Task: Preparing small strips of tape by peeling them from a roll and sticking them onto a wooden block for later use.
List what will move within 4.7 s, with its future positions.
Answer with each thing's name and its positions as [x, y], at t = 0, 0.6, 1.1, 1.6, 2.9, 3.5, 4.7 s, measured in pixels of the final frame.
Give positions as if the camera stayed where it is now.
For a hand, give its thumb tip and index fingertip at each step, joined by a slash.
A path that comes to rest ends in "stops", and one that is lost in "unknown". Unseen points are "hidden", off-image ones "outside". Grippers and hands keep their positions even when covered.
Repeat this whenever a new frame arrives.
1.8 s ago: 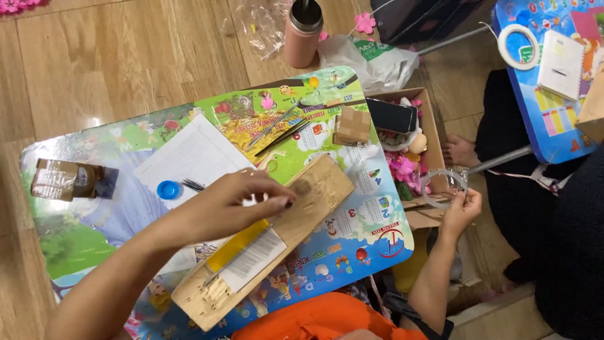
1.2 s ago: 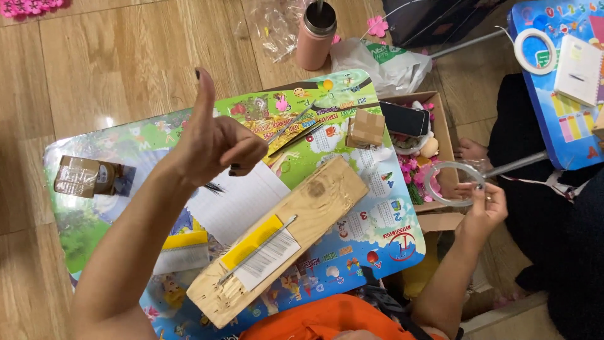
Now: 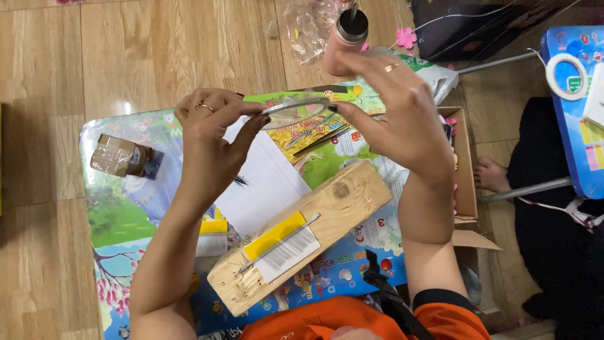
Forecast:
left hand: [267, 114]/[268, 109] [268, 120]/[270, 111] [279, 115]/[276, 104] [275, 121]/[266, 124] [280, 130]/[272, 128] [273, 131]/[265, 127] [272, 125]/[265, 119]
right hand: [336, 103]/[340, 57] [422, 166]/[419, 162] [318, 105]/[315, 102] [323, 82]/[326, 83] [447, 160]/[439, 206] [491, 90]/[540, 111] [434, 2]/[500, 4]

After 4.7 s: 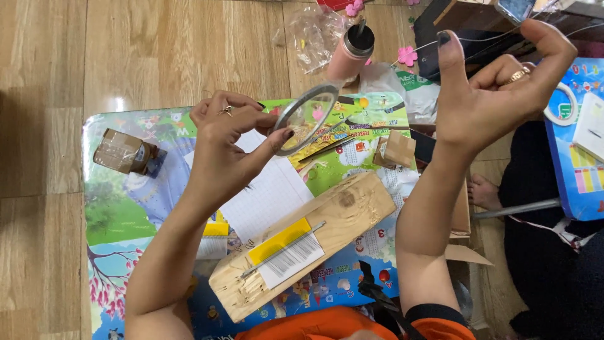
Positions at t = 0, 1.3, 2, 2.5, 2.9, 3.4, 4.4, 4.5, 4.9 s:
thin roll of clear tape: [306, 120] [307, 126] [304, 108] [308, 111] [304, 112] [317, 104] [318, 102] [324, 108] [332, 91]
left hand: [289, 134]/[282, 127] [281, 136]/[277, 127] [283, 114]/[271, 100] [283, 112]/[268, 113] [282, 110]/[267, 104] [293, 122]/[289, 112] [284, 116]/[291, 118] [290, 127]/[297, 124] [255, 107]/[289, 98]
right hand: [453, 29]/[516, 36] [458, 260]/[492, 180] [327, 97]/[338, 88] [333, 98]/[336, 73] [332, 109]/[330, 77] [344, 92]/[340, 82] [378, 68]/[368, 54] [364, 79]/[354, 60] [368, 67]/[368, 44]

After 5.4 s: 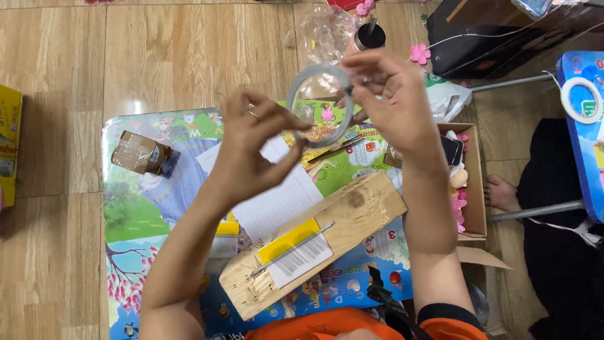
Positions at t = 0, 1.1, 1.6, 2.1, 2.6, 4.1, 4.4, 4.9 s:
thin roll of clear tape: [321, 106] [305, 122] [313, 117] [320, 128] [318, 126] [307, 117] [301, 140] [305, 136]
left hand: [308, 138]/[311, 126] [279, 110]/[290, 106] [260, 94]/[258, 81] [308, 116]/[296, 124] [298, 120]/[292, 122] [287, 141]/[279, 143] [264, 137]/[258, 135] [253, 114]/[277, 137]
right hand: [347, 91]/[344, 64] [332, 118]/[320, 93] [326, 119]/[329, 114] [322, 129]/[330, 127] [312, 127]/[321, 128] [322, 114]/[321, 122] [314, 131]/[318, 131] [321, 123]/[319, 122]

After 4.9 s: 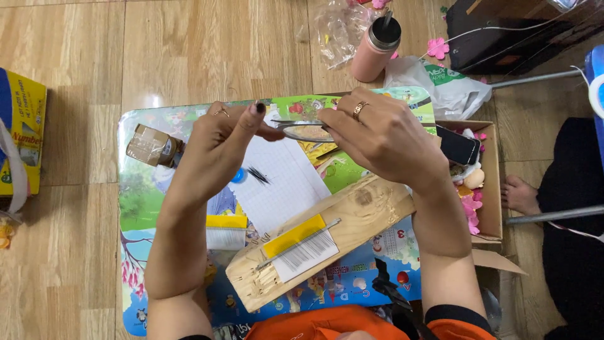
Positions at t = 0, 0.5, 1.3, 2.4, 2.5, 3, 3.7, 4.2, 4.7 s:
thin roll of clear tape: [311, 130] [306, 132] [306, 122] [309, 112] [309, 111] [311, 113] [316, 111] [313, 112] [304, 151]
left hand: [259, 108]/[283, 131] [272, 110]/[276, 129] [281, 133]/[273, 127] [274, 117]/[263, 119] [272, 117]/[264, 114] [290, 105]/[280, 118] [275, 120]/[248, 119] [280, 117]/[287, 106] [283, 112]/[295, 118]
right hand: [328, 118]/[326, 117] [326, 115]/[322, 118] [330, 107]/[323, 109] [327, 107]/[315, 107] [327, 105]/[315, 106] [338, 99]/[315, 104] [343, 99]/[330, 108] [339, 101]/[317, 105] [319, 149]/[303, 97]

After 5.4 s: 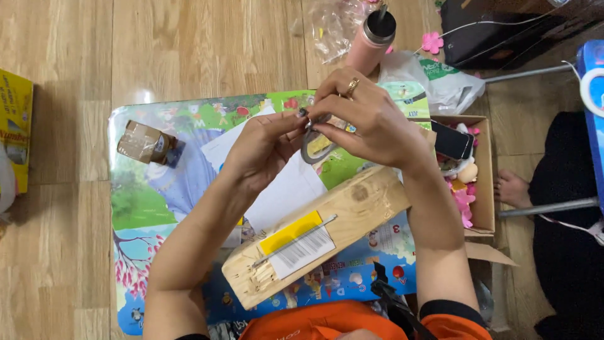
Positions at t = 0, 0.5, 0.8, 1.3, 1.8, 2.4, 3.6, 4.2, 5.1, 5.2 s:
thin roll of clear tape: [326, 140] [322, 141] [326, 145] [323, 142] [326, 143] [319, 129] [327, 99] [328, 123] [317, 127] [314, 120]
left hand: [304, 119]/[311, 116] [304, 117]/[312, 117] [298, 114]/[304, 119] [296, 111]/[306, 115] [297, 119]/[305, 121] [294, 112]/[294, 115] [299, 116]/[293, 66] [305, 123]/[315, 119] [317, 126]/[308, 135] [317, 125]/[305, 137]
right hand: [312, 121]/[311, 111] [314, 121]/[315, 123] [312, 121]/[314, 124] [314, 117]/[308, 116] [309, 113]/[307, 117] [327, 101]/[326, 99] [363, 68]/[362, 75] [356, 95]/[349, 97] [322, 124]/[314, 118] [327, 120]/[316, 106]

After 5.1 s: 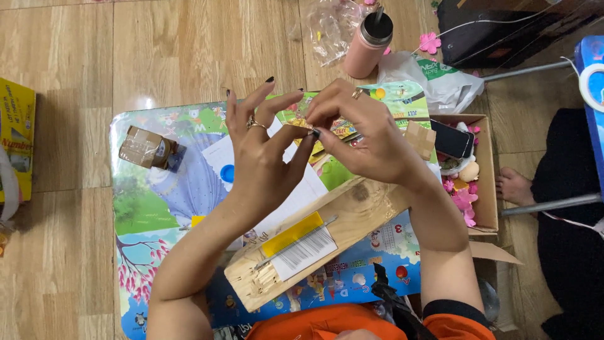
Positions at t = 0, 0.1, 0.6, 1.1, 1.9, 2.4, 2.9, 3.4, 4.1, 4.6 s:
thin roll of clear tape: [312, 130] [309, 123] [299, 114] [309, 142] [295, 142] [318, 152] [342, 145] [343, 117] [383, 234] [439, 245]
left hand: [313, 129]/[304, 138] [312, 128]/[300, 140] [286, 110]/[278, 125] [292, 125]/[294, 124] [242, 114]/[247, 126] [218, 118]/[229, 111] [237, 132]/[238, 122] [246, 142]/[240, 128] [254, 279]/[258, 275] [357, 258]/[344, 263]
right hand: [316, 127]/[308, 121] [321, 122]/[311, 109] [330, 115]/[329, 117] [304, 184]/[322, 141] [318, 160]/[306, 143] [340, 139]/[305, 134] [377, 139]/[338, 131] [369, 124]/[349, 112] [378, 232]/[349, 224] [464, 225]/[452, 210]

